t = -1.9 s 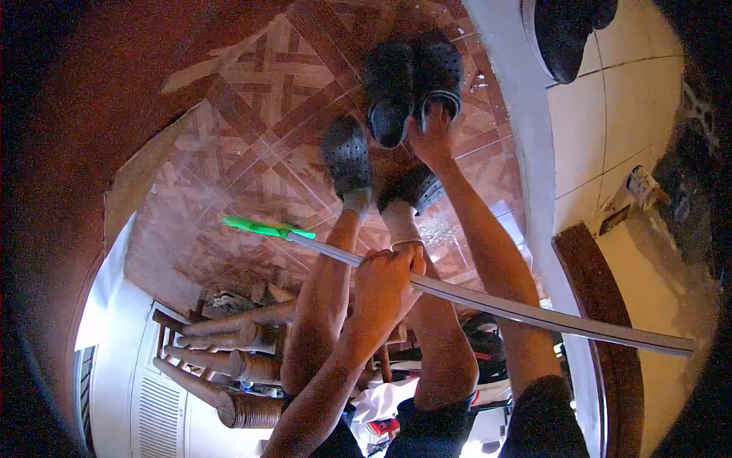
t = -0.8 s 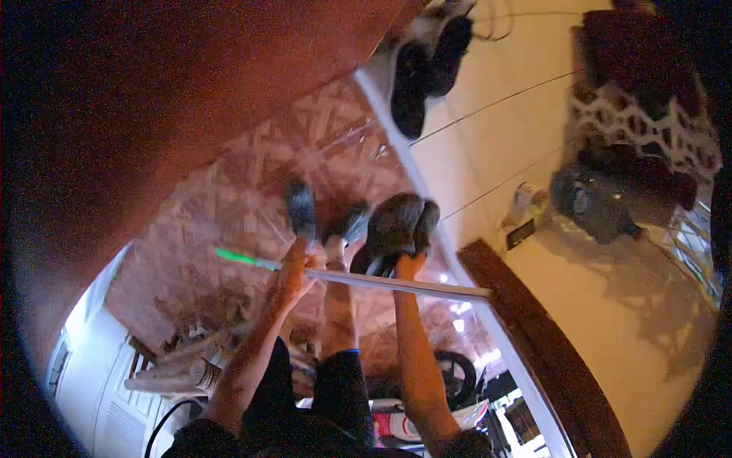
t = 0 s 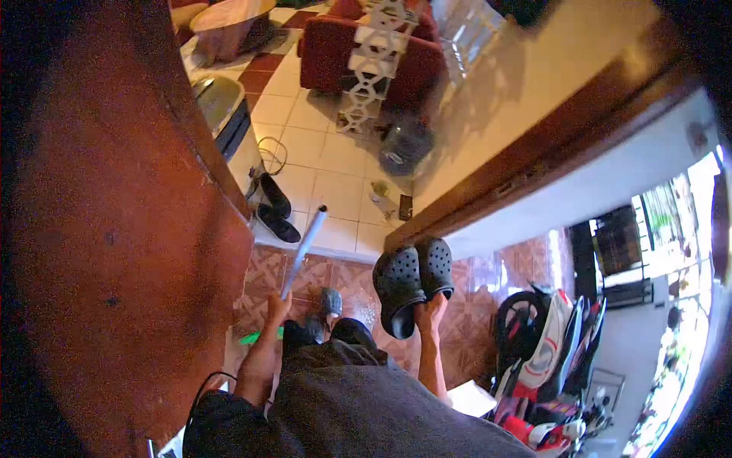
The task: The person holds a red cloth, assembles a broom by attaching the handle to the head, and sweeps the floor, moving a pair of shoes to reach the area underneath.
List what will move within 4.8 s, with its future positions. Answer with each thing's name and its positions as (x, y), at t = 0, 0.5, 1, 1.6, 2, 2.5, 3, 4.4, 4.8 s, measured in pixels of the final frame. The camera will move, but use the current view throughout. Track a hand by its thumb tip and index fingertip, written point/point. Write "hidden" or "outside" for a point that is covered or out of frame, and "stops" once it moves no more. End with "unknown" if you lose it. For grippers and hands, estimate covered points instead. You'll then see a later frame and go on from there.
green and yellow broom: (281, 298) (307, 320) (358, 310) (441, 308) (469, 287) (512, 246) (535, 219) (544, 158) (541, 141)
pair of dark clogs: (412, 278) (468, 356) (489, 380) (519, 373) (546, 344) (567, 282) (583, 225) (525, 143) (515, 137)
left hand: (289, 290)/(286, 297) (320, 318)/(313, 322) (366, 309)/(355, 314) (444, 308)/(435, 313) (468, 290)/(462, 291) (514, 248)/(508, 250) (537, 223)/(533, 225) (545, 156)/(546, 162) (540, 140)/(542, 144)
right hand: (419, 296)/(426, 288) (480, 375)/(487, 375) (516, 394)/(516, 392) (550, 379)/(546, 380) (570, 340)/(569, 342) (588, 274)/(589, 274) (604, 217)/(604, 217) (547, 131)/(546, 133) (535, 122)/(535, 124)

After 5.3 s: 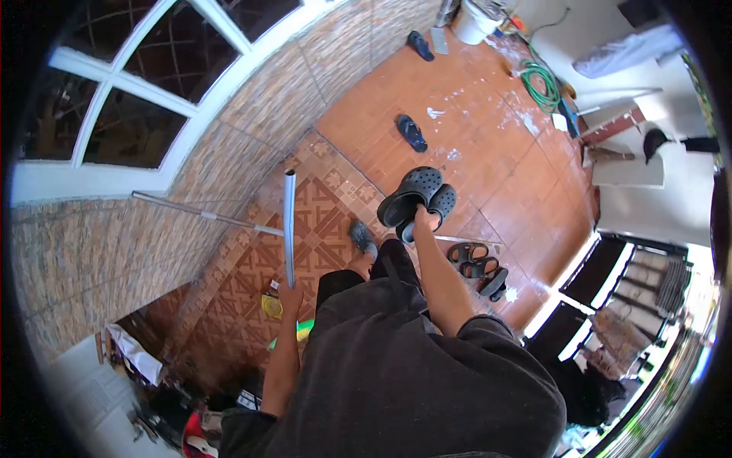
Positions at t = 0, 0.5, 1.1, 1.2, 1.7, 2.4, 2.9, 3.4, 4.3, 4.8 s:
green and yellow broom: (291, 281) (292, 263) (304, 263) (310, 260) (306, 281) (316, 391) (267, 430) (207, 442) (151, 395) (116, 367)
pair of dark clogs: (417, 202) (412, 189) (424, 171) stops
left hand: (296, 277)/(295, 286) (301, 257)/(302, 269) (315, 256)/(318, 268) (322, 252)/(325, 264) (313, 271)/(317, 282) (315, 388)/(313, 389) (269, 407)/(265, 411) (221, 410)/(219, 408) (153, 388)/(156, 383) (119, 365)/(121, 362)
right hand: (419, 206)/(429, 215) (412, 174)/(416, 185) (420, 187)/(421, 189) (420, 187)/(421, 190) (366, 201)/(362, 201) (305, 440)/(304, 436) (249, 444)/(259, 447) (207, 442)/(208, 439) (151, 406)/(150, 402) (117, 376)/(117, 372)

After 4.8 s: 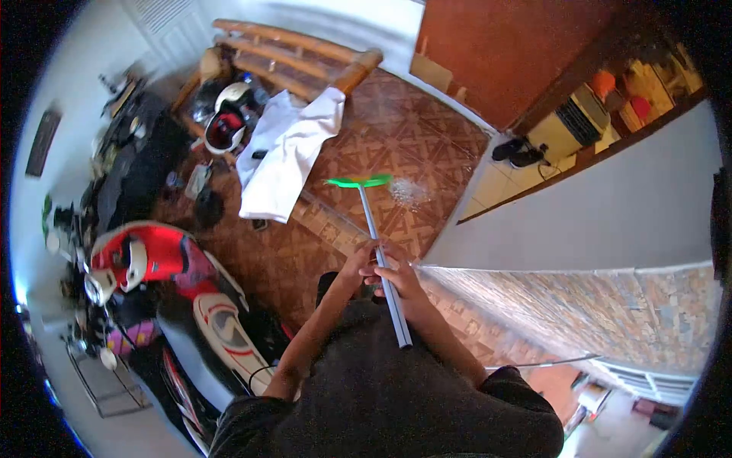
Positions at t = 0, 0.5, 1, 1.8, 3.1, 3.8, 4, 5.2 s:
green and yellow broom: (375, 238) (389, 157) (417, 124) (457, 95) (479, 205) (483, 215) stops
left hand: (375, 241)/(383, 245) (394, 153)/(390, 160) (421, 129)/(418, 134) (442, 80)/(440, 87) (490, 81)/(486, 86) (478, 87)/(475, 92) (452, 77)/(451, 78) (418, 44)/(425, 42)
right hand: (379, 272)/(380, 260) (395, 155)/(389, 152) (415, 109)/(408, 103) (467, 101)/(461, 99) (512, 215)/(510, 213) (508, 222)/(506, 215) (495, 172)/(491, 173) (463, 111)/(475, 115)

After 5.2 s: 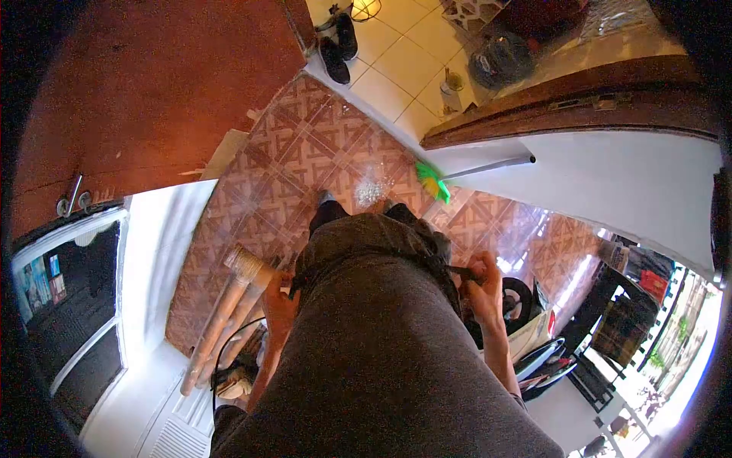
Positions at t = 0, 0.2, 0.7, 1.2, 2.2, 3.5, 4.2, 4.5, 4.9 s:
green and yellow broom: (471, 172) (471, 172) (471, 172) (467, 172) (392, 120) (428, 103) (450, 96) (455, 89) (467, 76)
left hand: (298, 289)/(290, 278) (293, 294)/(285, 281) (313, 227)/(307, 226) (324, 160)/(320, 139) (364, 108)/(377, 85) (425, 105)/(428, 104) (452, 98)/(454, 98) (455, 93)/(458, 95) (469, 74)/(469, 74)
right hand: (465, 283)/(467, 266) (458, 295)/(454, 275) (463, 226)/(458, 216) (518, 154)/(525, 164) (431, 63)/(415, 85) (458, 41)/(441, 43) (499, 27)/(480, 35) (485, 16)/(471, 21) outside/(493, 9)

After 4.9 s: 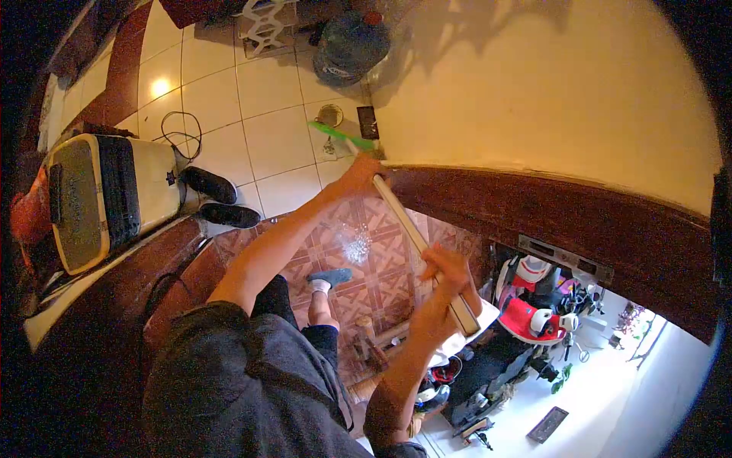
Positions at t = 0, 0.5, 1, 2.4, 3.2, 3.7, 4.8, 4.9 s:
green and yellow broom: (383, 189) (397, 133) (398, 128) (410, 101) (391, 133) (388, 124) (378, 184) (369, 186)
left hand: (386, 190)/(383, 185) (408, 140)/(398, 135) (406, 138)/(394, 135) (420, 115)/(407, 107) (398, 144)/(388, 137) (400, 133)/(392, 129) (389, 189)/(388, 180) (379, 187)/(379, 180)
right hand: (462, 266)/(430, 258) (493, 61)/(478, 85) (496, 56)/(480, 77) (504, 18)/(490, 43) (473, 51)/(460, 77) (468, 66)/(455, 92) (515, 253)/(480, 246) (472, 260)/(447, 251)

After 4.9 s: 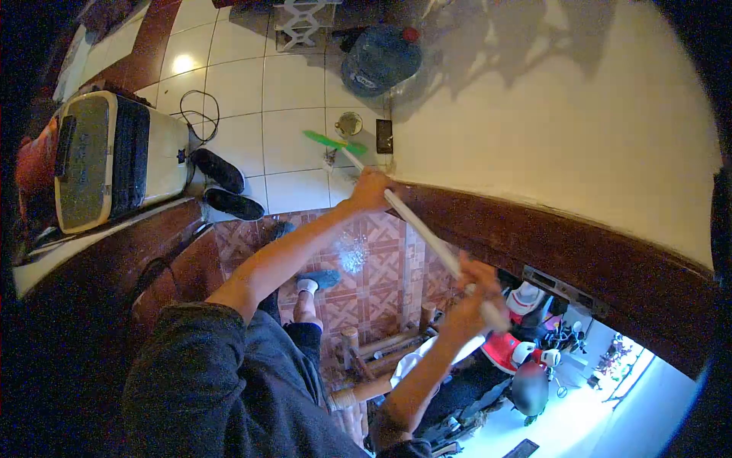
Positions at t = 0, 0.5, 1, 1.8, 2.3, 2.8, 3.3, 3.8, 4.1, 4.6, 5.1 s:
green and yellow broom: (391, 198) (366, 250) (359, 255) (307, 237) (310, 216) (302, 217) (300, 216) (296, 216) (295, 216) (296, 213) (301, 219)
putty knife: (329, 159) (329, 159) (329, 159) (329, 159) (329, 159) (304, 163) (309, 166) (324, 168) (342, 141) (345, 124) (345, 124)
left hand: (395, 201)/(395, 194) (372, 249)/(371, 245) (368, 250)/(361, 249) (312, 220)/(310, 226) (319, 219)/(319, 225) (313, 224)/(313, 228) (312, 225)/(312, 230) stops
right hand: (490, 280)/(464, 270) (431, 367)/(416, 343) (417, 366)/(403, 346) (391, 371)/(368, 369) (341, 200)/(343, 204) (322, 177)/(328, 175) (333, 173)/(336, 172) (342, 173)/(344, 174) (358, 145)/(361, 147) (347, 138)/(354, 135) (325, 270)/(326, 264)

